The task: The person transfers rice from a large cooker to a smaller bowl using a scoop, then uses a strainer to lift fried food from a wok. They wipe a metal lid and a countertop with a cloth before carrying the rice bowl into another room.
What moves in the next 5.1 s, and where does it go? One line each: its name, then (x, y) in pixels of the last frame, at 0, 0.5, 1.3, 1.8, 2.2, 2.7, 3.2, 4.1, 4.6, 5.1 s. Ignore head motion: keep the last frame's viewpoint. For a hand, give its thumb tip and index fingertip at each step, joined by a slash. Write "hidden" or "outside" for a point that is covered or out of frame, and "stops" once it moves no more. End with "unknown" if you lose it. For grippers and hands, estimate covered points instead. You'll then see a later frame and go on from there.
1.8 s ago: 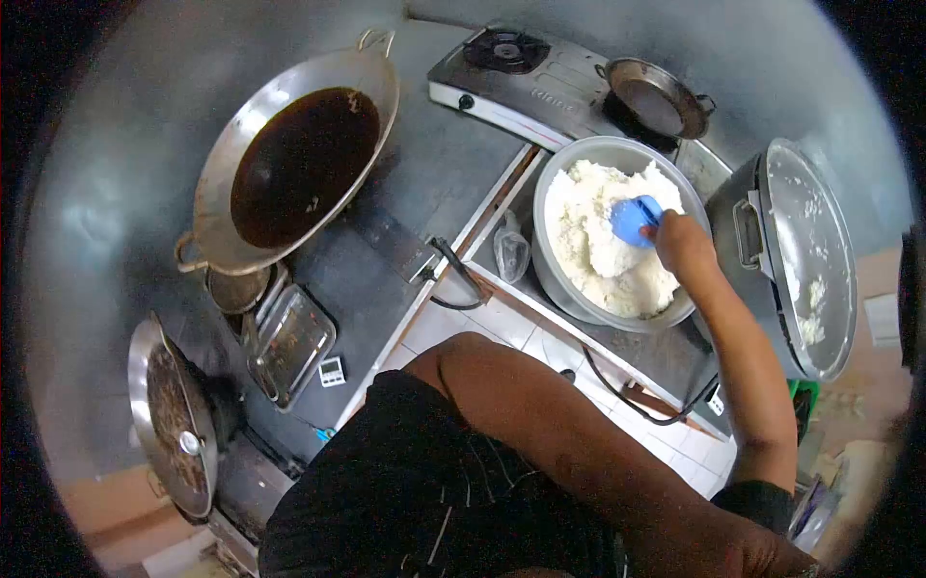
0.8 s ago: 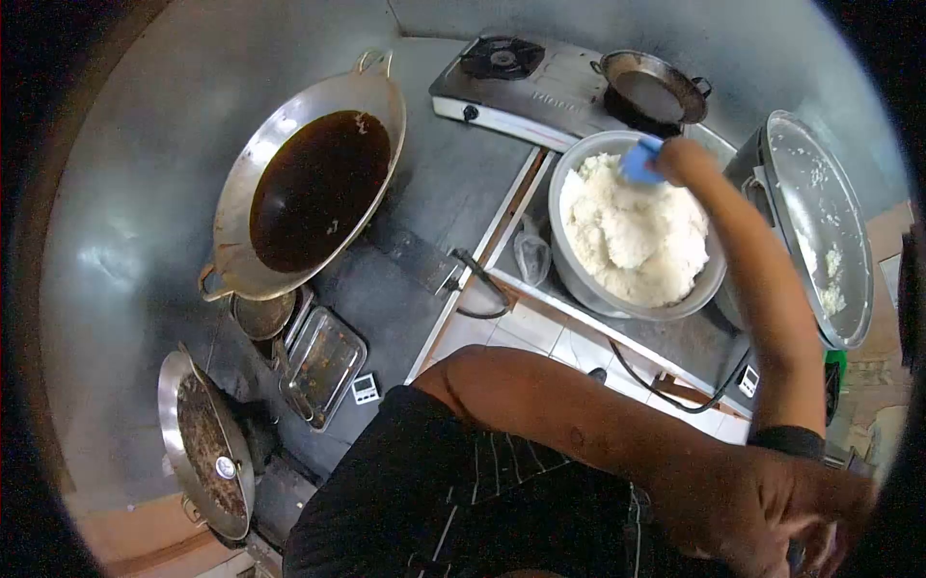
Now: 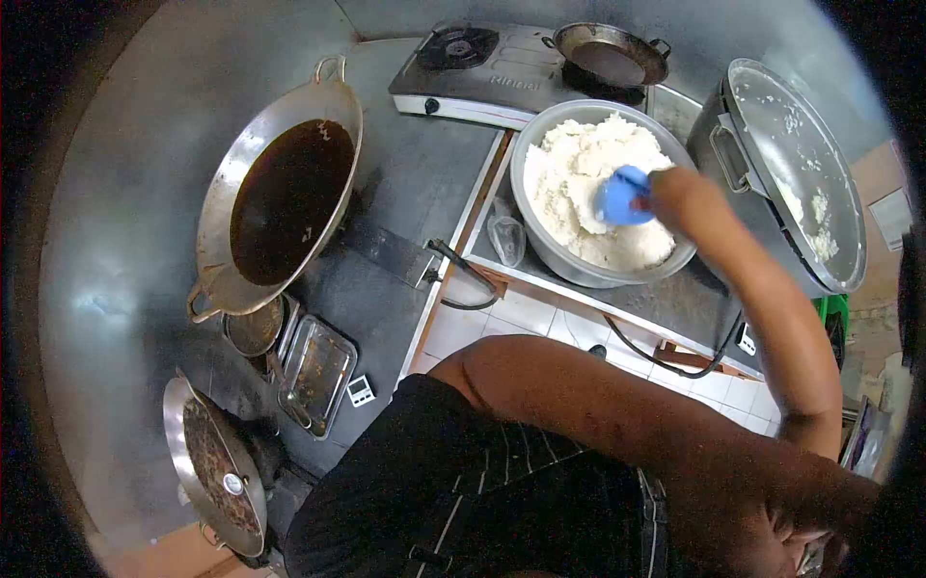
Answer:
blue plastic rice scoop: (627, 197) (704, 148) (757, 183) (776, 184) (774, 228) (794, 195) (804, 207) (649, 215) (777, 108) (740, 139)
right hand: (635, 199)/(661, 196) (736, 172)/(745, 154) (780, 198)/(778, 194) (793, 195)/(792, 192) (792, 232)/(791, 229) (812, 226)/(813, 234) (805, 223)/(795, 233) (662, 229)/(686, 222) (799, 140)/(798, 135) (758, 158)/(761, 157)

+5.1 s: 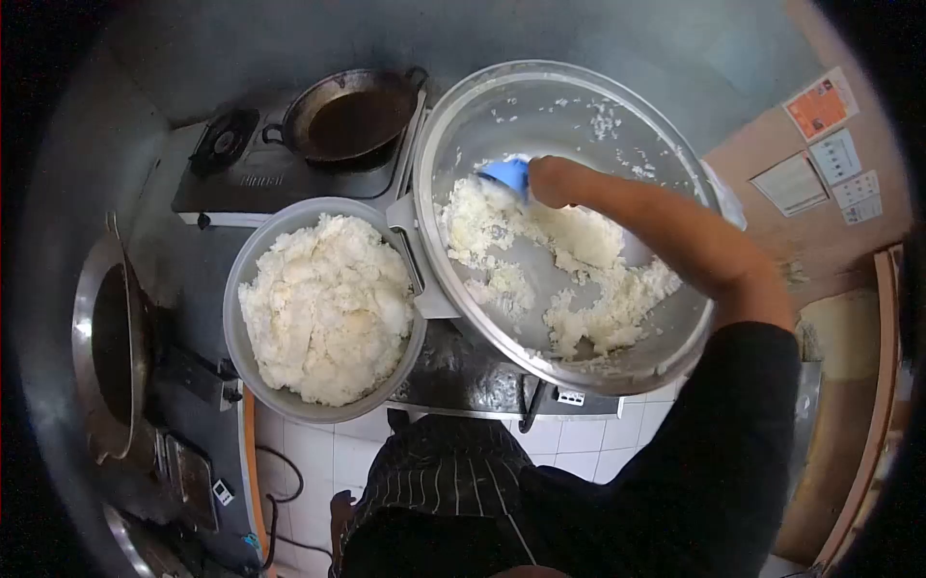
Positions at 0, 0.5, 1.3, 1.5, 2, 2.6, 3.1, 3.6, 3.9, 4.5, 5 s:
blue plastic rice scoop: (508, 176) (547, 278) (307, 341) (307, 344) (293, 320) (300, 354) (635, 239) (535, 306) (534, 287) (524, 281) (321, 388)
left hand: (345, 490)/(347, 485) (364, 488)/(365, 482) (312, 495)/(314, 493) (311, 505)/(315, 504) (303, 479)/(305, 476) (312, 460)/(314, 456) (364, 430)/(363, 426) (370, 457)/(371, 455) (367, 449)/(368, 447) (351, 463)/(354, 461) (332, 499)/(332, 496)
right hand: (537, 194)/(545, 189) (553, 287)/(570, 296) (331, 365)/(351, 348) (316, 368)/(346, 349) (298, 352)/(345, 332) (331, 371)/(356, 346) (662, 231)/(665, 225) (555, 309)/(571, 314) (555, 299)/(558, 309) (571, 306)/(571, 320) (339, 396)/(337, 413)

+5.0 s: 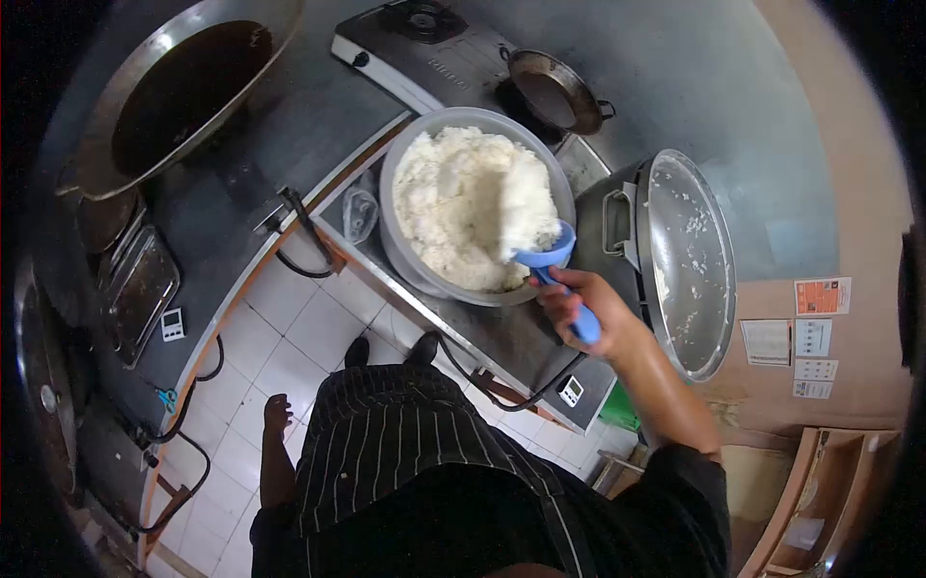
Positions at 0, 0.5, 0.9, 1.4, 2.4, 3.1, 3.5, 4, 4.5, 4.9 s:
blue plastic rice scoop: (547, 254) (514, 199) (454, 184) (599, 184) (630, 300) (666, 283) (642, 247) (648, 265) (691, 269) (553, 259)
left hand: (283, 398)/(284, 395) (269, 396)/(270, 393) (270, 374)/(272, 372) (277, 381)/(278, 380) (355, 385)/(354, 383) (348, 387)/(345, 385) (338, 385)/(336, 383) (340, 388)/(340, 383) (332, 382)/(329, 383) (276, 385)/(277, 383)
right hand: (560, 268)/(548, 280) (516, 234)/(553, 230) (460, 192)/(486, 183) (627, 208)/(647, 199) (646, 312)/(649, 320) (684, 289)/(681, 296) (652, 264)/(653, 264) (658, 280)/(651, 288) (701, 285)/(684, 291) (551, 290)/(557, 286)

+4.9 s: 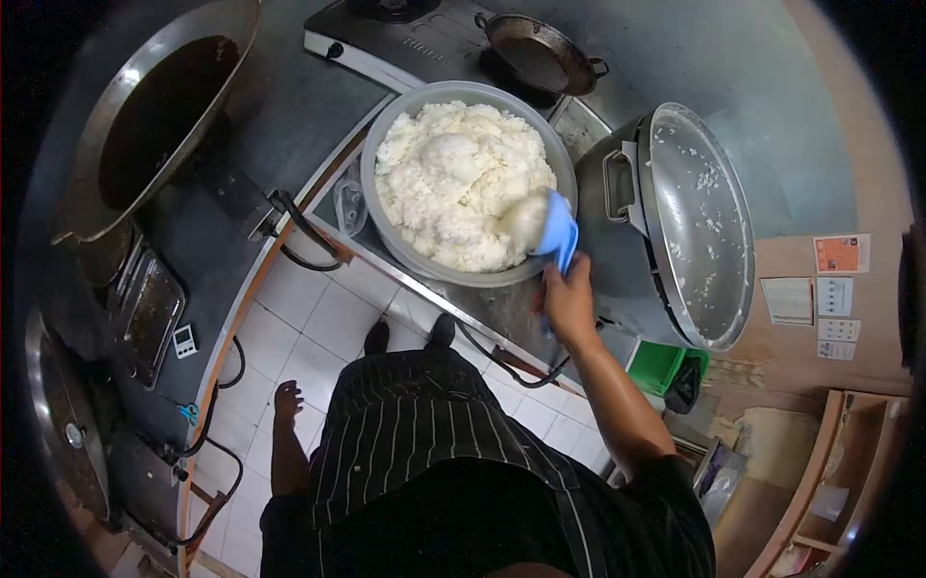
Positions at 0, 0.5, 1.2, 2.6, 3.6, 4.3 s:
blue plastic rice scoop: (553, 231) (554, 244) (562, 208) (663, 230) (705, 226) (558, 189)
left hand: (293, 384)/(295, 382) (277, 380)/(278, 378) (286, 350)/(288, 349) (340, 366)/(337, 366) (339, 370)/(339, 367) (264, 390)/(266, 389)
right hand: (553, 266)/(560, 260) (556, 263)/(577, 270) (575, 231)/(604, 224) (687, 243)/(685, 241) (715, 248)/(700, 257) (561, 223)/(580, 228)

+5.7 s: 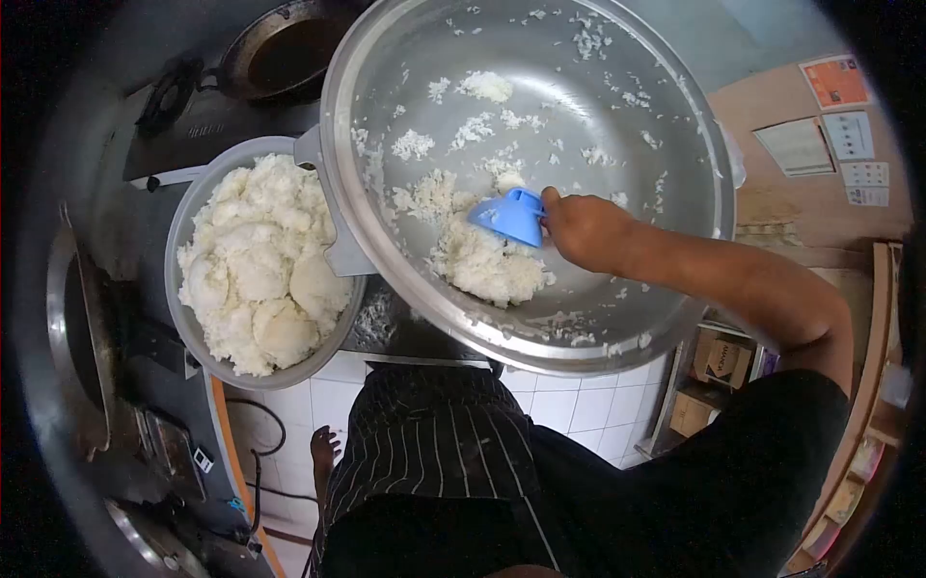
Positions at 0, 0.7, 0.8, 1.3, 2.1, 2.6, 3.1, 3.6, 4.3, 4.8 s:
blue plastic rice scoop: (511, 217) (528, 258) (531, 236) (209, 414) (210, 333) (198, 139) (435, 183) (549, 245) (485, 168) (471, 222)
left hand: (325, 430)/(326, 425) (333, 437)/(335, 432) (333, 433)/(334, 430) (311, 437)/(312, 432) (282, 448)/(285, 443) (268, 426)/(271, 421) (335, 450)/(334, 446) (316, 432)/(320, 428) (329, 447)/(332, 444) (325, 430)/(325, 425)
right hand: (552, 219)/(561, 208) (583, 258)/(583, 271) (588, 247)/(583, 262) (311, 378)/(307, 380) (250, 322)/(276, 301) (373, 119)/(417, 85) (476, 170)/(477, 156) (589, 263)/(586, 255) (524, 178)/(528, 160) (516, 250)/(520, 260)

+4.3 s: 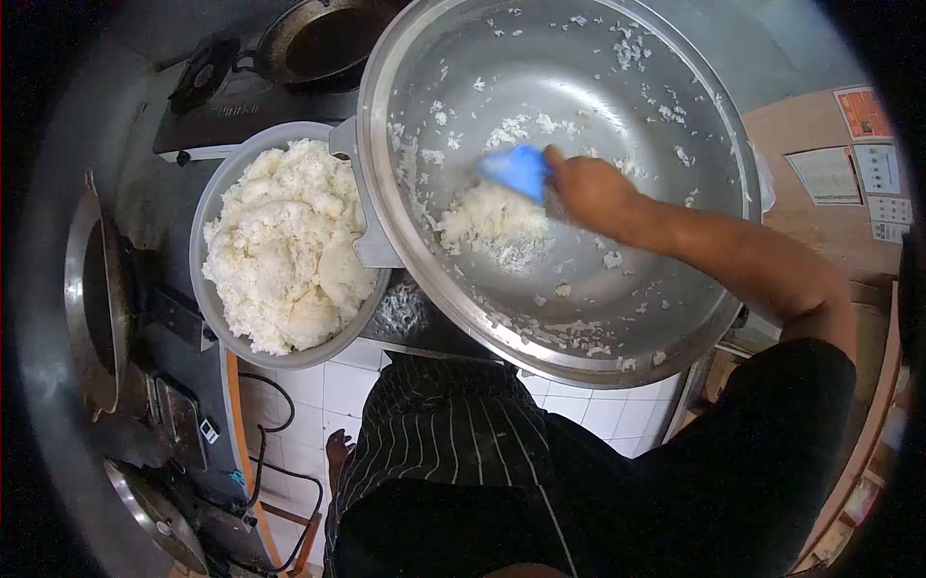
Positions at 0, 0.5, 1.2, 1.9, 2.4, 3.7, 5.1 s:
blue plastic rice scoop: (518, 172) (501, 229) (232, 282) (235, 280) (276, 282) (202, 447) hidden
wire mesh strainer: (136, 399) (136, 399) (136, 399) (136, 399) (136, 399) (136, 399) (64, 440)
left hand: (337, 428)/(340, 425) (335, 411)/(336, 406) (272, 410)/(276, 406) (276, 407)/(279, 404) (299, 426)/(298, 419) (325, 528)/(326, 526) (307, 536)/(309, 532)
right hand: (555, 185)/(561, 167) (542, 259)/(545, 269) (290, 288)/(314, 270) (274, 264)/(320, 262) (337, 283)/(353, 268) (222, 430)/(214, 416) (126, 506)/(124, 501)

